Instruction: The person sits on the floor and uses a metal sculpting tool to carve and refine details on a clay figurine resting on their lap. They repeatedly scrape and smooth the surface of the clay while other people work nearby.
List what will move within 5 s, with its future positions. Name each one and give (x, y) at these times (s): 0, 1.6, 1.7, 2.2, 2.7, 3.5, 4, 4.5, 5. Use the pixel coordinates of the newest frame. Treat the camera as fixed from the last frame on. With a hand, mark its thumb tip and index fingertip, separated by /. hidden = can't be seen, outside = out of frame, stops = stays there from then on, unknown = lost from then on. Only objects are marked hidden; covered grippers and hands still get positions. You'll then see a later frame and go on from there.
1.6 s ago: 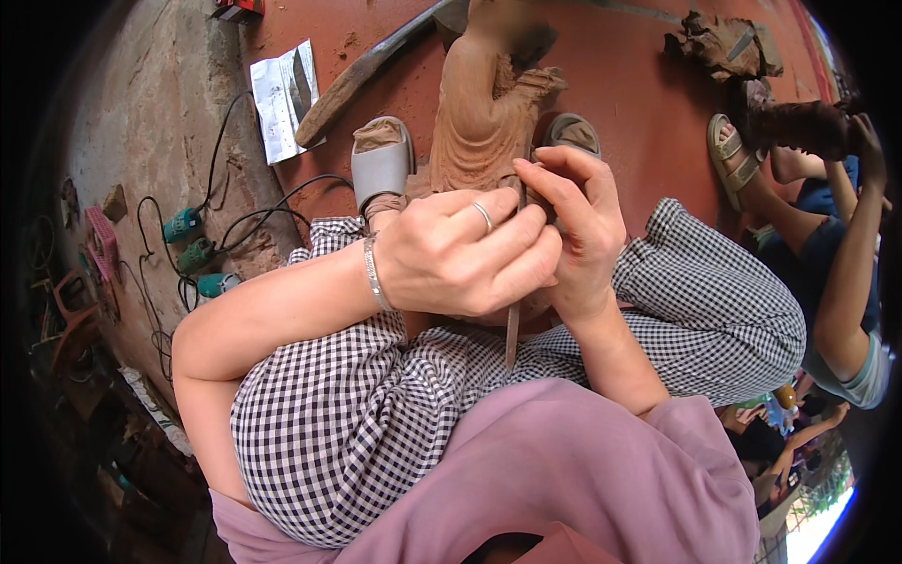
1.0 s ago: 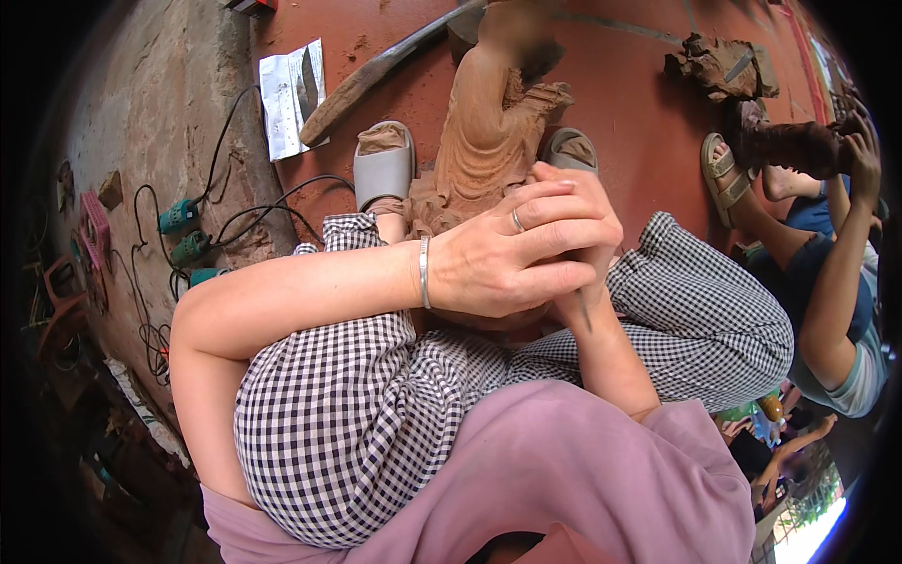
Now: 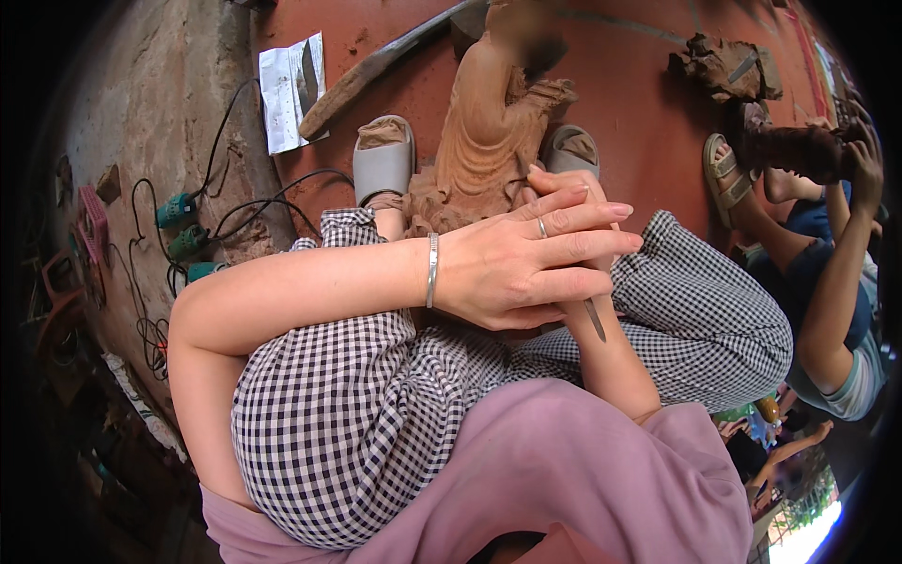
flat metal sculpting blade: (586, 299) (620, 196) (612, 178) (598, 194) (624, 173) (607, 177) (624, 169) (598, 158) (585, 161)
brown seated Buddha figurine: (486, 147) (486, 147) (487, 153) (487, 152) (483, 153) (484, 151) (489, 149) (502, 147) (477, 115)
left hand: (553, 312)/(613, 280) (517, 336)/(527, 321) (499, 327)/(510, 307) (507, 323)/(512, 303) (510, 320)/(518, 303) (507, 319)/(516, 305) (503, 312)/(516, 296) (424, 295)/(483, 263) (422, 262)/(408, 221)
right hand: (530, 190)/(534, 169) (552, 169)/(564, 162) (536, 166)/(550, 160) (514, 173)/(526, 166) (539, 160)/(544, 163) (535, 163)/(545, 165) (553, 147)/(551, 154) (569, 119)/(556, 125) (574, 132)/(566, 132)

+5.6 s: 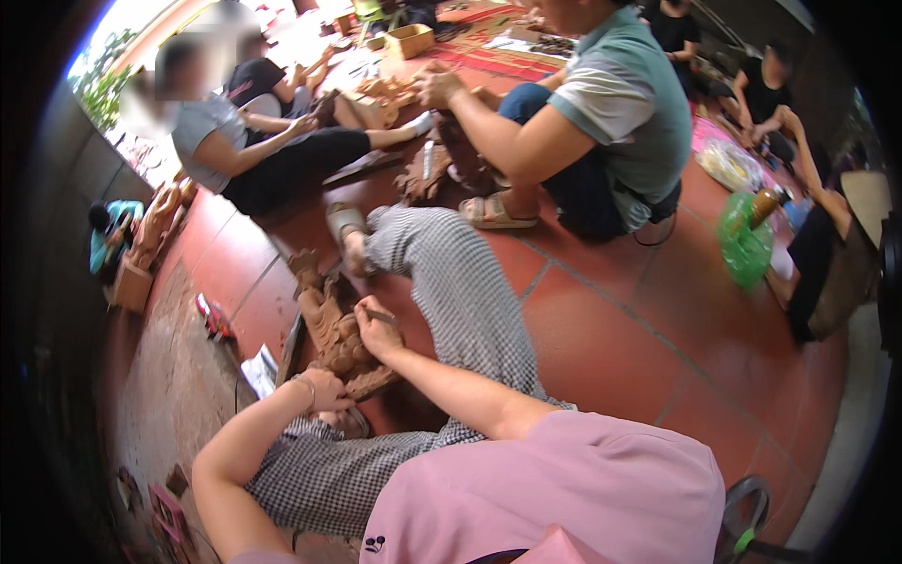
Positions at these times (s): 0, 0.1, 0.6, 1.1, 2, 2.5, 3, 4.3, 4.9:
flat metal sculpting blade: (376, 314) (376, 315) (372, 318) (361, 324) (385, 321) (395, 318) (391, 284) (367, 310) (363, 308)
brown seated Buddha figurine: (333, 331) (330, 329) (327, 329) (319, 331) (331, 323) (331, 323) (337, 334) (356, 339) (355, 339)
left hand: (352, 406)/(334, 402) (349, 409)/(335, 402) (346, 414)/(323, 402) (344, 415)/(319, 406) (414, 378)/(443, 371) (351, 323)/(365, 316) (366, 410)/(381, 378) (387, 406)/(421, 373) (385, 408)/(420, 374)
right hand: (355, 305)/(360, 306) (354, 305)/(359, 306) (356, 307)/(357, 305) (350, 314)/(352, 311) (360, 313)/(360, 312) (369, 310)/(368, 310) (363, 299)/(368, 299) (342, 327)/(346, 321) (341, 326)/(345, 323)

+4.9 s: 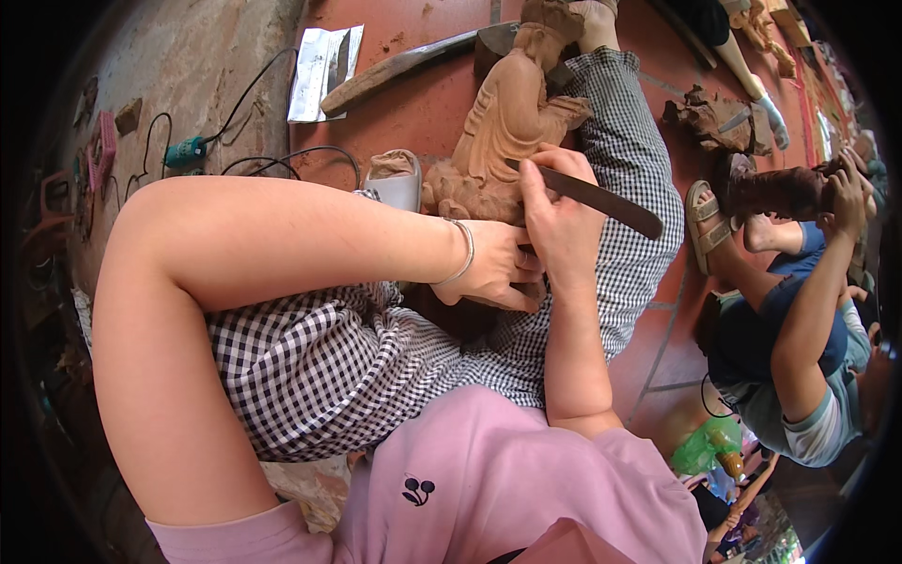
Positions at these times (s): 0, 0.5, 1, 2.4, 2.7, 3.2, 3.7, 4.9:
flat metal sculpting blade: (586, 193) (613, 187) (588, 192) (632, 194) (588, 161) (601, 174) (591, 173) (615, 143)
right hand: (533, 166)/(539, 165) (539, 168)/(543, 170) (530, 168)/(539, 165) (587, 155)/(580, 158) (532, 140)/(540, 139) (541, 144)/(545, 140) (540, 143)/(545, 140) (555, 137)/(556, 131)

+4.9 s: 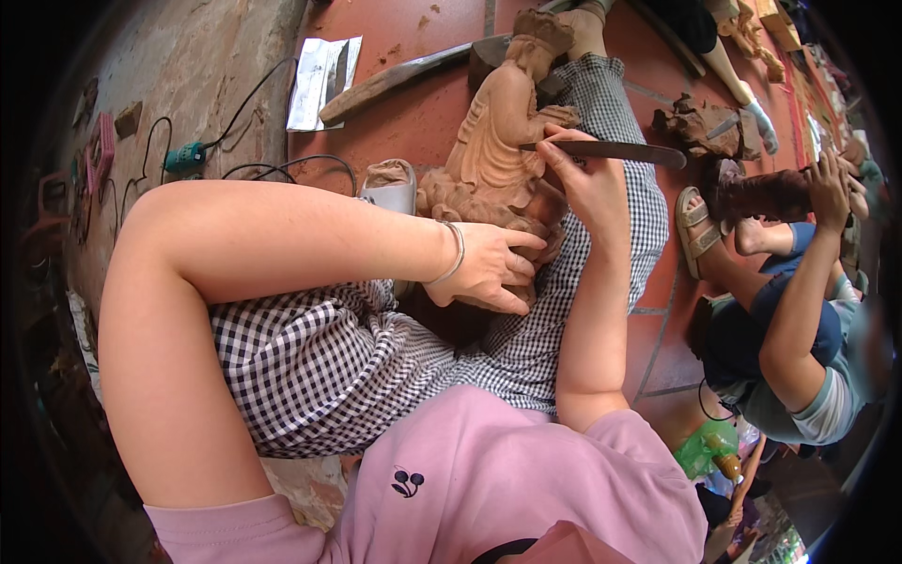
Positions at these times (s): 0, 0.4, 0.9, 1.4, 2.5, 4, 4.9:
flat metal sculpting blade: (603, 149) (605, 150) (594, 189) (560, 204) (615, 185) (597, 175) (592, 182)
right hand: (545, 145)/(547, 140) (546, 145)/(549, 139) (544, 155)/(552, 147) (538, 164)/(546, 163) (557, 150)/(564, 142) (535, 148)/(540, 145) (537, 146)/(540, 149)

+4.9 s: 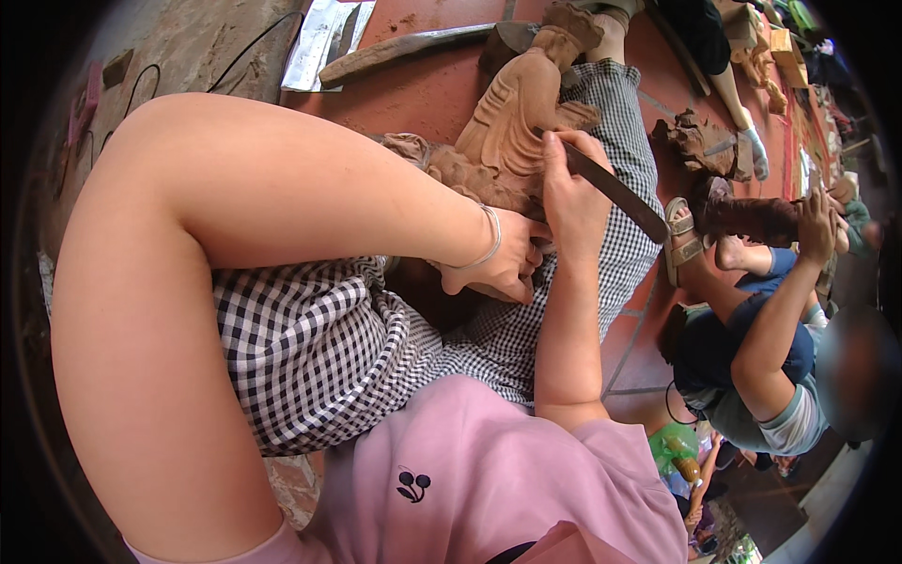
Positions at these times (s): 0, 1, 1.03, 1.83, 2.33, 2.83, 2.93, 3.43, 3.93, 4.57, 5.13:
flat metal sculpting blade: (603, 180) (613, 171) (618, 171) (630, 192) (598, 194) (589, 186) (607, 190) (604, 190) (621, 189) (620, 188) (630, 193)
right hand: (554, 137)/(555, 140) (559, 138)/(560, 138) (560, 139)/(561, 138) (597, 148)/(585, 148) (546, 156)/(546, 163) (538, 152)/(543, 154) (550, 154)/(550, 158) (551, 149)/(553, 155) (561, 153)/(557, 160) (564, 156)/(560, 159) (603, 155)/(599, 155)

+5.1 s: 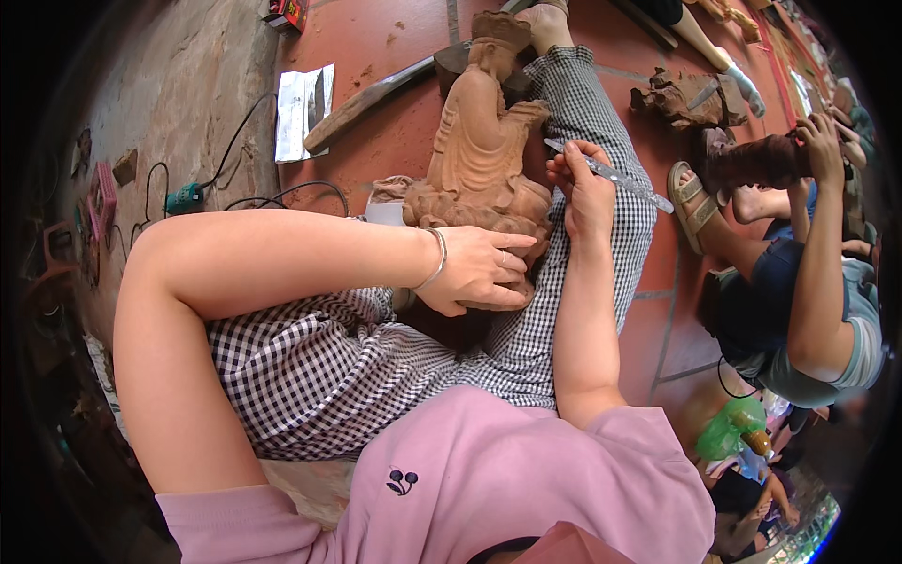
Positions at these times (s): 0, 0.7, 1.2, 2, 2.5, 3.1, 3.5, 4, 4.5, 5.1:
flat metal sculpting blade: (610, 173) (576, 153) (525, 132) (506, 101) (525, 122) (531, 116) (538, 124) (540, 120) (551, 127) (556, 122)
left hand: (456, 307)/(524, 299) (460, 301)/(520, 300) (438, 304)/(505, 297) (432, 299)/(498, 296) (436, 296)/(502, 297) (440, 296)/(506, 298) (444, 297)/(508, 298) (443, 300)/(508, 298) (453, 301)/(515, 301) (457, 299)/(517, 301)
right hand: (570, 144)/(569, 145) (529, 170)/(524, 160) (499, 159)/(491, 153) (479, 151)/(471, 142) (493, 161)/(481, 155) (498, 158)/(487, 155) (501, 161)/(494, 159) (508, 162)/(495, 157) (516, 166)/(506, 162) (515, 158)/(507, 156)

